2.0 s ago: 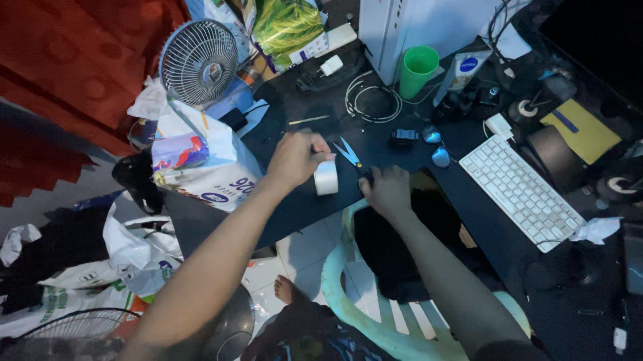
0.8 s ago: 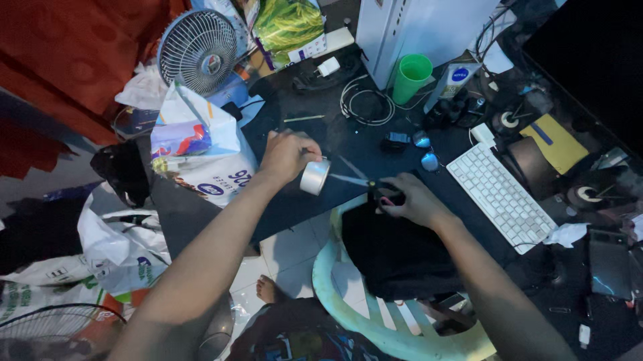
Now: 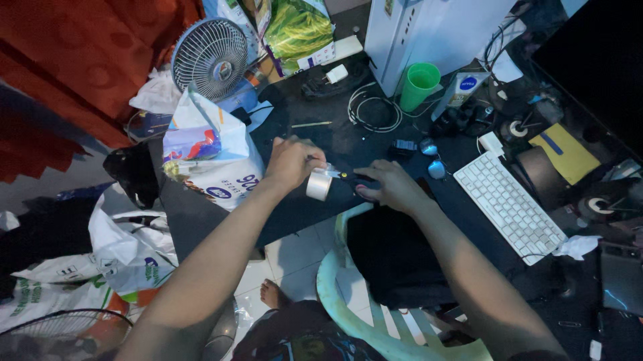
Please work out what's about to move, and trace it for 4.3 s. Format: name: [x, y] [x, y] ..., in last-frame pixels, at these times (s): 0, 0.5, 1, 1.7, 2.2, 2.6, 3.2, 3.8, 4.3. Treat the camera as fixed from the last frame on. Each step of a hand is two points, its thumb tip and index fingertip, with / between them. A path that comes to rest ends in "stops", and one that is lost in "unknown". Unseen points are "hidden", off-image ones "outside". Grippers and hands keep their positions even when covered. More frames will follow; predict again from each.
roll of clear tape: [320, 183] [320, 182] [327, 166] [326, 158] [326, 158] [326, 158] [326, 158] [326, 158] hidden
scissors with pink and black handles: [344, 174] [343, 178] [351, 176] [370, 170] [360, 174] stops
package wrapped in 2026 calendar paper: [211, 153] [211, 153] [211, 153] [211, 153] [211, 153] [211, 153] [211, 153] [211, 153] [203, 177]
short strip of clear tape: hidden hidden hidden [317, 174] [105, 128] [153, 134] [193, 119] [224, 160] [235, 139]
left hand: [324, 165]/[322, 165] [329, 155]/[325, 152] [318, 171]/[316, 168] [314, 174]/[312, 167] [106, 137]/[91, 136] [151, 144]/[143, 137] [183, 157]/[174, 132] [165, 198]/[127, 131] [202, 137]/[194, 123]
right hand: [359, 194]/[356, 173] [356, 199]/[355, 174] [364, 197]/[362, 174] [373, 191]/[383, 171] [370, 191]/[383, 178] [362, 171]/[370, 163] [212, 126]/[212, 120] [247, 158]/[251, 150] [238, 143]/[240, 137]

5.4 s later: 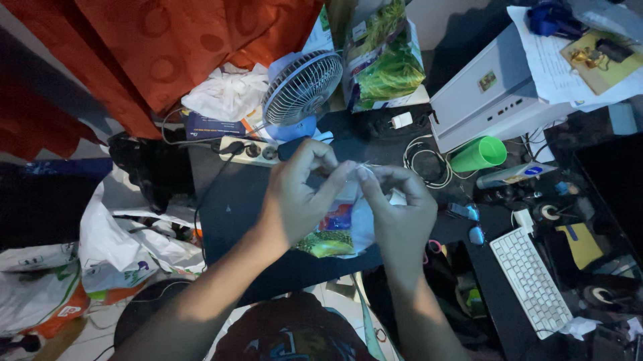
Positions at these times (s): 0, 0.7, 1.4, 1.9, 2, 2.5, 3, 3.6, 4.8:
package wrapped in 2026 calendar paper: [342, 221] [345, 220] [346, 219] [346, 219] [346, 218] [340, 219] [342, 221] [343, 212] [337, 201]
left hand: [350, 168]/[332, 163] [354, 161]/[351, 167] [358, 159]/[349, 163] [357, 160]/[352, 159] [357, 161]/[353, 162] [347, 163]/[337, 131] [350, 177]/[351, 170] [353, 167]/[350, 162] [335, 201]/[339, 162]
right hand: [364, 175]/[370, 173] [367, 171]/[371, 164] [374, 173]/[373, 166] [375, 166]/[377, 153] [369, 170]/[366, 156] [355, 188]/[354, 173] [355, 187]/[347, 176] [360, 173]/[362, 157] [377, 196]/[373, 178]

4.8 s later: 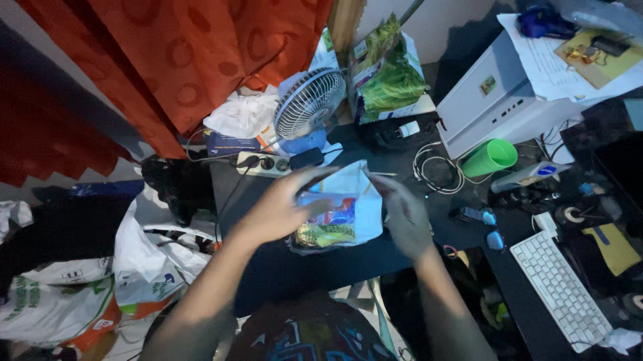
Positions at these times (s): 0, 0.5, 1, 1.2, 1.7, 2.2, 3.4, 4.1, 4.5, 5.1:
package wrapped in 2026 calendar paper: [340, 209] [327, 195] [273, 208] [295, 205] [304, 194] [295, 237] [306, 231] [321, 227] [314, 230] [308, 231]
left hand: [335, 207]/[336, 171] [309, 240]/[299, 198] [250, 220]/[269, 211] [252, 230]/[281, 216] [260, 237]/[294, 228] [289, 264]/[297, 273] [327, 198]/[322, 192] [329, 217]/[334, 204] [330, 223]/[333, 217] [333, 222]/[332, 219]
right hand: [378, 201]/[373, 184] [335, 244]/[345, 207] [372, 232]/[391, 182] [337, 264]/[398, 209] [295, 238]/[316, 222] [321, 243]/[325, 234] [339, 220]/[344, 219] [336, 235]/[367, 228] [328, 238]/[342, 226] [332, 233]/[344, 222]

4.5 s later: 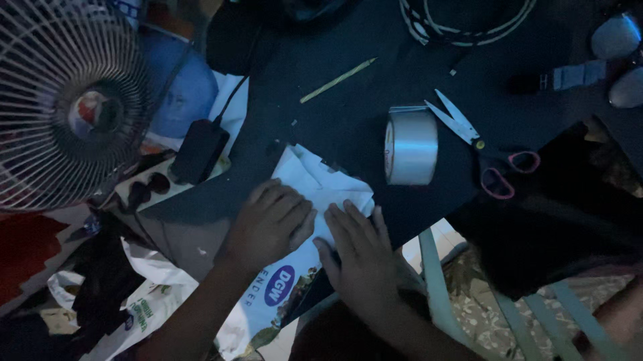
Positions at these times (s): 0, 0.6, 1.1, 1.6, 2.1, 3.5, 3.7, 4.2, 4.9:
package wrapped in 2026 calendar paper: [289, 251] [284, 254] [283, 256] [287, 261] [293, 244] [292, 238] stops
left hand: [311, 215]/[310, 206] [315, 211]/[310, 205] [308, 199]/[311, 178] [335, 182]/[323, 171] [270, 199]/[260, 181] [275, 196]/[261, 180] [276, 193]/[263, 176] [280, 191]/[267, 174] [281, 198]/[264, 182]
right hand: [318, 246]/[329, 216] [320, 231]/[330, 203] [340, 239]/[375, 202] [345, 233]/[377, 201] [312, 249]/[354, 211] [332, 222]/[371, 196] [330, 224]/[347, 202] [331, 214]/[336, 189] [326, 206]/[329, 190]

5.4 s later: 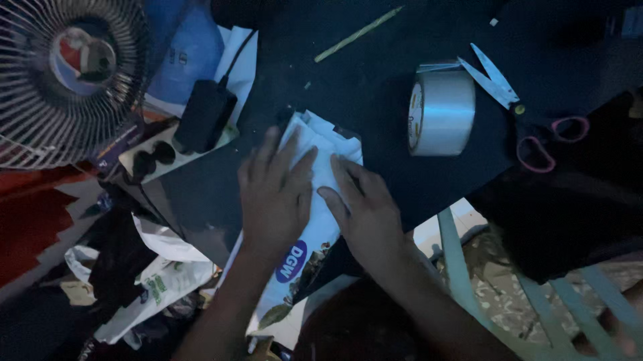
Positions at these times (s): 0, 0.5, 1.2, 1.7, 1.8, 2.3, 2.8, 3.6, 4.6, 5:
package wrapped in 2026 calendar paper: [303, 221] [302, 226] [301, 222] [298, 223] [295, 227] [299, 225] [287, 234] [284, 234] [288, 230] [290, 236]
left hand: [307, 179]/[311, 152] [313, 173]/[308, 170] [300, 149]/[286, 131] [304, 143]/[300, 140] [300, 152]/[296, 146] [296, 146]/[292, 131] [302, 164]/[301, 151] [311, 206]/[298, 162] [307, 201]/[295, 164] [315, 198]/[308, 129]
right hand: [320, 196]/[334, 164] [324, 192]/[327, 175] [325, 191]/[327, 175] [325, 190]/[328, 175] [327, 192]/[328, 178] [322, 192]/[323, 177] [320, 191]/[320, 178] [325, 194]/[326, 170] [322, 213]/[350, 161] [327, 207]/[342, 164]

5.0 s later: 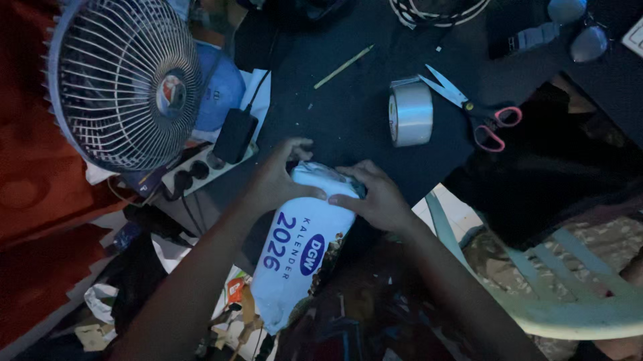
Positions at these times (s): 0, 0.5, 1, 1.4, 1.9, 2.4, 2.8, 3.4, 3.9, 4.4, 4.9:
roll of clear tape: [411, 112] [411, 112] [411, 112] [411, 112] [411, 112] [411, 112] [410, 104] [409, 107] [406, 119] [410, 126] [422, 135]
package wrapped in 2026 calendar paper: [301, 239] [302, 244] [301, 244] [300, 247] [297, 249] [298, 251] [314, 239] stops
left hand: [321, 198]/[307, 143] [317, 195]/[318, 166] [315, 185]/[301, 166] [318, 184]/[304, 170] [316, 184]/[303, 171] [321, 174]/[306, 144] [385, 89]/[367, 66] [406, 77]/[398, 72] [414, 93]/[402, 84] [403, 107]/[393, 82] [403, 94]/[391, 81]
right hand: [332, 204]/[339, 168] [333, 195]/[333, 175] [332, 190]/[333, 174] [337, 187]/[338, 181] [334, 189]/[335, 179] [339, 185]/[358, 154] [377, 122]/[453, 80] [397, 136]/[450, 88] [390, 136]/[434, 90] [402, 153]/[433, 117] [408, 159]/[436, 137]

